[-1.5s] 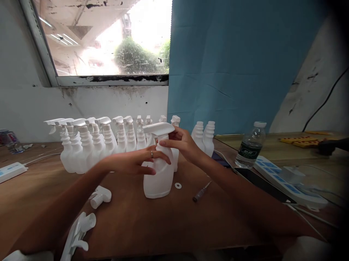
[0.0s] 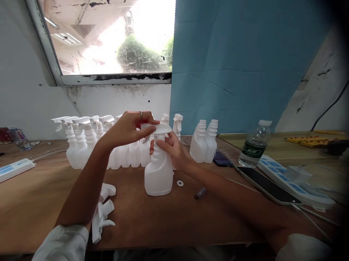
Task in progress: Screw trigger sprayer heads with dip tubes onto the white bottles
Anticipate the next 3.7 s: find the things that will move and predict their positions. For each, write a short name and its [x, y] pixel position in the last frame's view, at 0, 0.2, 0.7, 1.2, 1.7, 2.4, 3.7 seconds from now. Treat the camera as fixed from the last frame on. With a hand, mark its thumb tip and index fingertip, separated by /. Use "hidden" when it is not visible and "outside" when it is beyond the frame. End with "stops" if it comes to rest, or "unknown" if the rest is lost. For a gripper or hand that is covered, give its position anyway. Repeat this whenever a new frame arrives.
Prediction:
white plastic bottle: [159, 173] [159, 173] [159, 173] [162, 174] [163, 175] [163, 175] [173, 184]
white trigger sprayer head with dip tube: [160, 130] [160, 131] [160, 131] [163, 132] [166, 132] [164, 132] [166, 125]
left hand: [156, 129]/[155, 129] [155, 131]/[154, 130] [155, 131]/[153, 131] [158, 131]/[156, 132] [160, 131]/[158, 131] [156, 133]/[161, 129] [169, 129]/[163, 119]
right hand: [158, 141]/[159, 133] [161, 138]/[158, 132] [160, 139]/[156, 137] [156, 144]/[156, 143] [159, 151]/[153, 148] [160, 152]/[157, 155] [167, 153]/[169, 140]

